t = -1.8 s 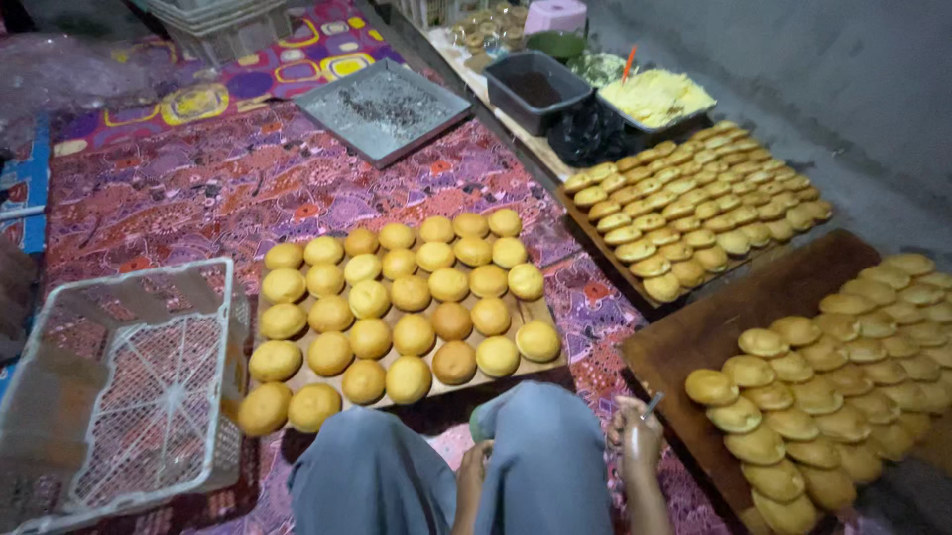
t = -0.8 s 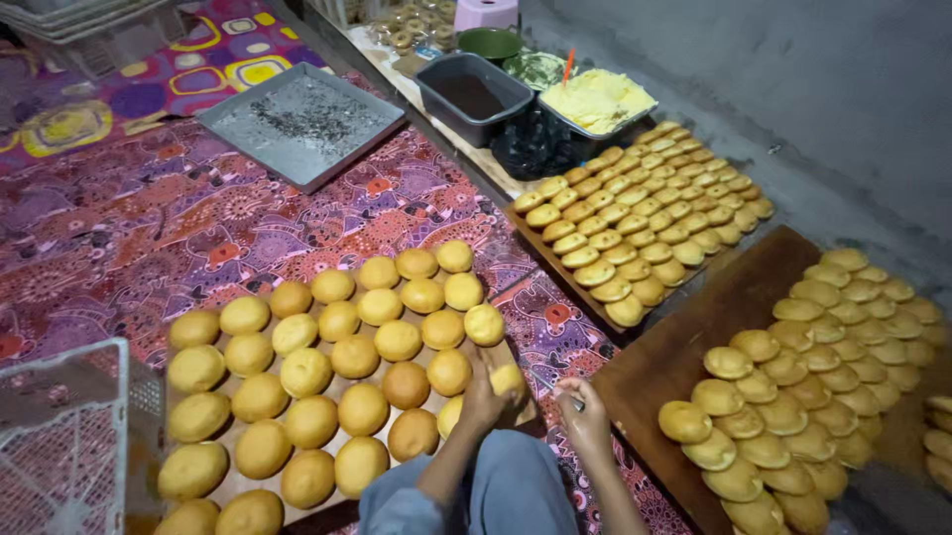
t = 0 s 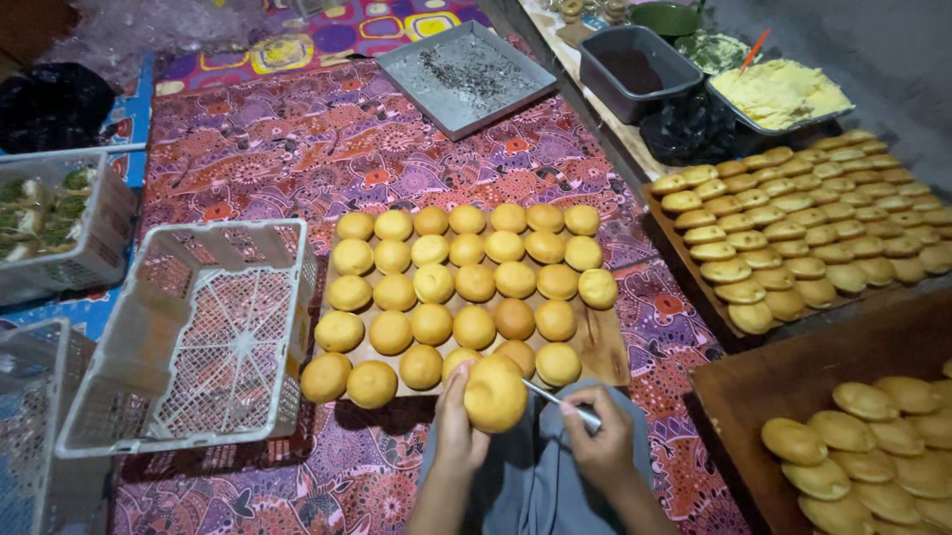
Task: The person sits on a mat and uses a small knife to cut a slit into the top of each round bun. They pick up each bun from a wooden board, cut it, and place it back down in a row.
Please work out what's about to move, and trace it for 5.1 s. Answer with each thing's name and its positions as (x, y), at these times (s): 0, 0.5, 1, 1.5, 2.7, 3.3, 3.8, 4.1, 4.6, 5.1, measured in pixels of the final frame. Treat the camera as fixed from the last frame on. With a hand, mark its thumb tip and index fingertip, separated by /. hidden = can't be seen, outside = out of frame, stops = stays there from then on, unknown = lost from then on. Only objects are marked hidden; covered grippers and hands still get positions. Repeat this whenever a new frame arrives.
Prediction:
small metal knife: (562, 404) (589, 408) (573, 438) (570, 448) (583, 426) (655, 410) (714, 397) (729, 472) (748, 523) (673, 404)
round golden bun: (494, 394) (525, 391) (501, 413) (517, 437) (545, 440) (599, 414) (628, 365) (635, 356) (608, 354) (608, 354)
round golden bun: (598, 288) (598, 288) (598, 288) (598, 288) (598, 288) (598, 288) (598, 288) (598, 288) (598, 288) (626, 303)
left hand: (458, 370)/(471, 358) (504, 407)/(514, 367) (460, 388)/(476, 370) (502, 399)/(519, 386) (533, 399)/(550, 395) (579, 386)/(592, 381) (629, 404)/(645, 339) (625, 380)/(654, 345) (624, 333)/(627, 304) (625, 316)/(614, 288)
right hand: (567, 407)/(572, 407) (594, 411)/(598, 409) (579, 440)/(588, 439) (577, 415)/(578, 432) (557, 407)/(563, 424) (619, 382)/(617, 386) (736, 385)/(725, 387) (764, 482)/(756, 483) (759, 521)/(764, 518) (686, 416)/(680, 405)

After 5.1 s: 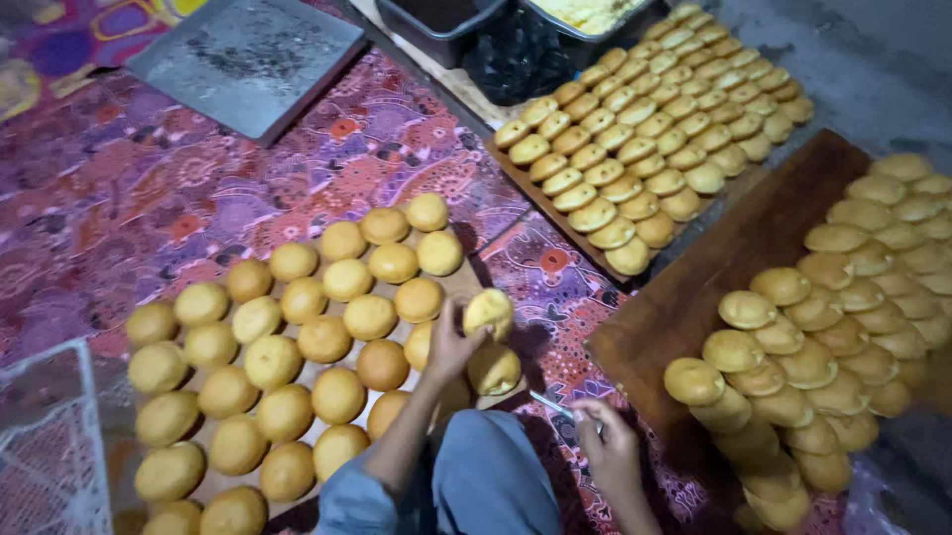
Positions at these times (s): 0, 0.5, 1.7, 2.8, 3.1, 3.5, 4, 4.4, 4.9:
small metal knife: (565, 412) (483, 523) hidden (415, 357) (433, 360) (456, 363) (469, 423) (557, 425) (489, 323)
round golden bun: (488, 314) (404, 516) outside (371, 378) (410, 375) (380, 371) (450, 325) (477, 338) (460, 333)
left hand: (492, 328)/(472, 297) (358, 491)/(377, 462) outside/(455, 525) (356, 342)/(375, 332) (396, 350)/(418, 341) (403, 401)/(385, 338) (455, 356)/(461, 301) (463, 364)/(491, 320) (411, 300)/(386, 279)
right hand: (580, 422)/(572, 410) (490, 522)/(498, 519) outside (388, 343)/(391, 355) (431, 335)/(434, 343) (464, 341)/(459, 338) (469, 434)/(467, 427) (553, 434)/(549, 430) (493, 324)/(494, 323)

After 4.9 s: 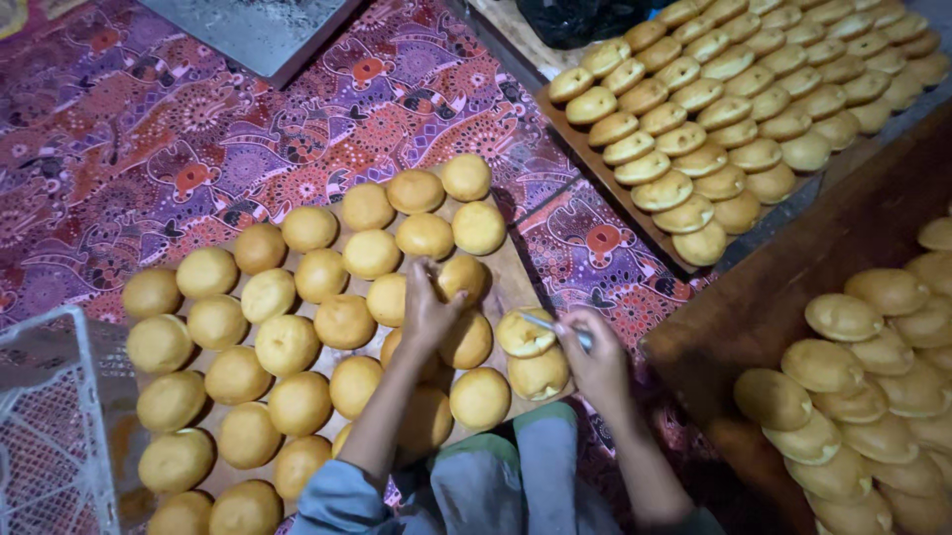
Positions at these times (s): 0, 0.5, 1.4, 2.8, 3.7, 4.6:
small metal knife: (556, 328) (510, 331) (527, 343) (586, 297) (590, 311) (540, 358)
round golden-brown bun: (461, 278) (440, 321) (477, 351) (516, 302) (507, 304) (507, 304)
round golden bun: (478, 227) (478, 227) (478, 227) (478, 227) (512, 246) (496, 354)
left hand: (465, 290)/(437, 264) (409, 304)/(420, 290) (479, 321)/(484, 305) (509, 336)/(530, 278) (522, 258)/(492, 225) (492, 315)/(500, 306)
right hand: (562, 330)/(562, 328) (514, 332)/(519, 327) (508, 319)/(509, 329) (595, 296)/(591, 295) (600, 318)/(596, 315) (528, 340)/(534, 350)

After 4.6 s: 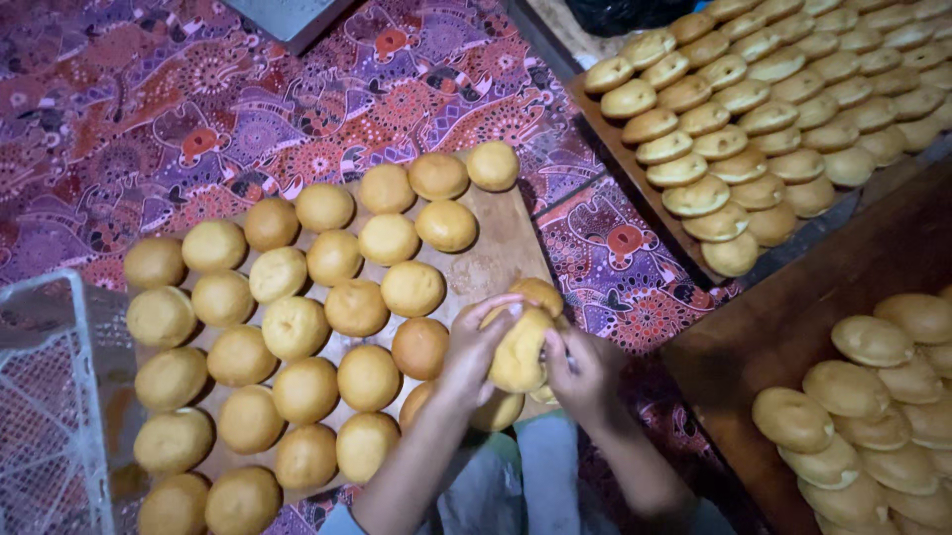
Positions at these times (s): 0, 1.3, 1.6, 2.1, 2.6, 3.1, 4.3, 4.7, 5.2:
small metal knife: (567, 358) (575, 351) (595, 351) (627, 350) (661, 350) (660, 373) (531, 368) (543, 339) (551, 351)
round golden bun: (519, 349) (526, 360) (525, 364) (536, 336) (525, 270) (517, 275) stops
round golden bun: (492, 165) (492, 165) (492, 165) (492, 165) (492, 165) (495, 157) (488, 357) (511, 348) (506, 357)
left hand: (518, 309)/(526, 299) (516, 318)/(530, 307) (506, 326)/(526, 319) (551, 384)/(533, 295) (510, 291)/(544, 250) (485, 159)/(476, 137) (505, 338)/(506, 317) (499, 321)/(504, 306) (507, 317)/(520, 308)
right hand: (556, 338)/(560, 348) (544, 332)/(542, 344) (554, 331)/(556, 348) (563, 308)/(566, 325) (703, 333)/(684, 352) (700, 361)/(683, 381) (520, 345)/(527, 353) (549, 323)/(552, 336) (535, 328)/(536, 330)

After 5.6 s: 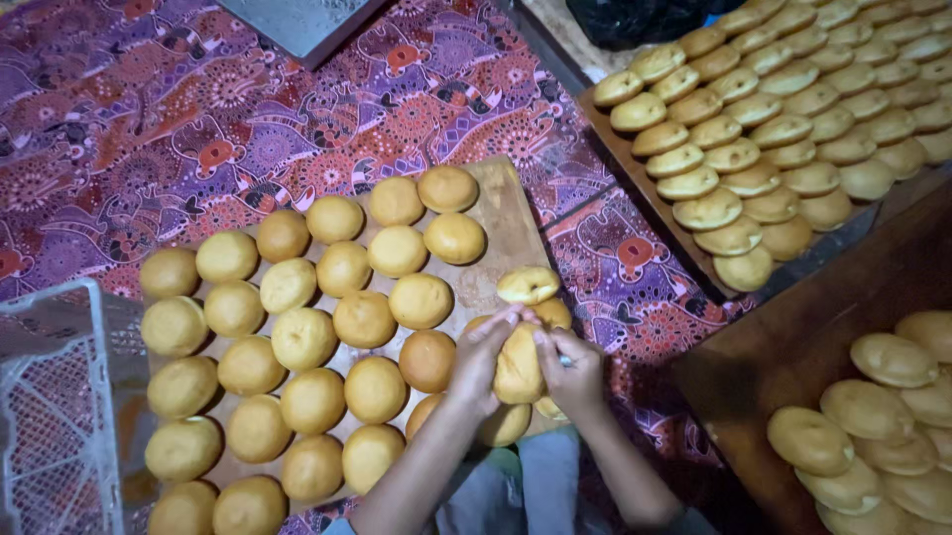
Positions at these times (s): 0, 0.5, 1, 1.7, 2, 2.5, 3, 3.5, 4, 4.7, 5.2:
small metal knife: (564, 360) (615, 318) (733, 362) (578, 373) (515, 383) (520, 386) (534, 392) (535, 393) (545, 384) (554, 384) (551, 414)
round golden bun: (518, 363) (550, 301) (532, 250) (516, 256) stops
round golden bun: (454, 238) (454, 238) (454, 238) (451, 287) (452, 345) (455, 356) (481, 375) (489, 390) (502, 387) (511, 382) (469, 391)
left hand: (512, 319)/(525, 306) (552, 343)/(555, 270) (513, 271)/(540, 237) (446, 271)/(431, 258) (423, 319)/(440, 305) (431, 327)/(444, 309) (480, 344)/(488, 329) (486, 348)/(492, 335) (493, 344)/(504, 334) (492, 344)/(509, 334) (444, 340)/(473, 338)
right hand: (544, 333)/(544, 340) (644, 303)/(635, 297) (779, 352)/(751, 369) (592, 369)/(588, 364) (523, 389)/(531, 380) (540, 393)/(547, 387) (541, 371)/(541, 381) (521, 366)/(527, 379) (530, 360)/(531, 371) (546, 358)/(548, 363) (564, 405)/(578, 405)

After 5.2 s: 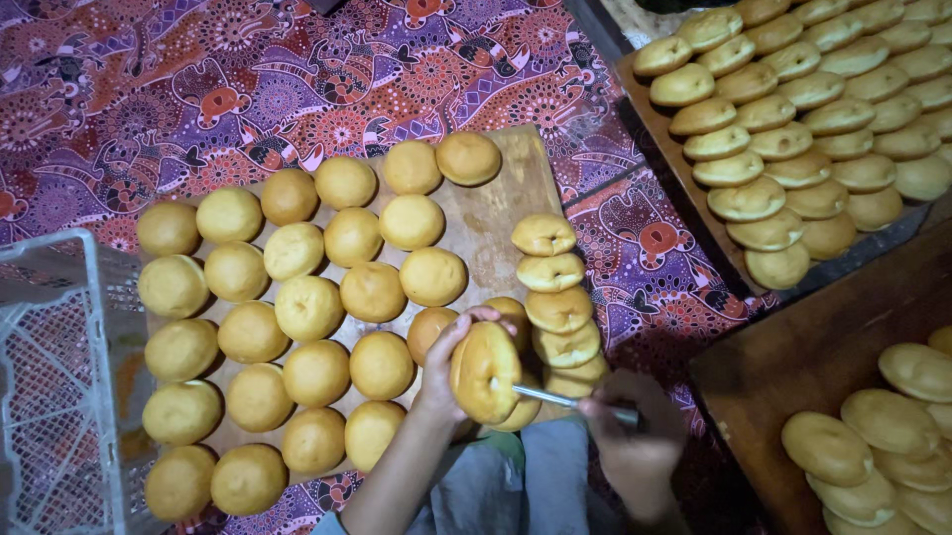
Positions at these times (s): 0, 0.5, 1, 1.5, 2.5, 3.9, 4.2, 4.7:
small metal knife: (573, 404) (543, 406) (544, 394) (640, 365) (584, 357) (527, 373) (530, 370) (550, 369)
round golden bun: (485, 372) (492, 375) (498, 366) (516, 262) (525, 194) stops
round golden-brown bun: (467, 158) (467, 158) (467, 158) (467, 158) (472, 154) (481, 361) (483, 357) (491, 366)
left hand: (463, 317)/(493, 317) (470, 326)/(494, 324) (475, 316)/(494, 317) (523, 304)/(525, 228) (474, 167)/(439, 137) (487, 332)/(494, 312) (483, 326)/(491, 308) (496, 339)/(502, 315)
right hand: (587, 396)/(603, 396) (551, 424)/(563, 418) (538, 402)/(549, 393) (646, 371)/(664, 371) (579, 364)/(607, 357) (512, 350)/(532, 374) (519, 355)/(533, 372) (528, 343)/(538, 366)

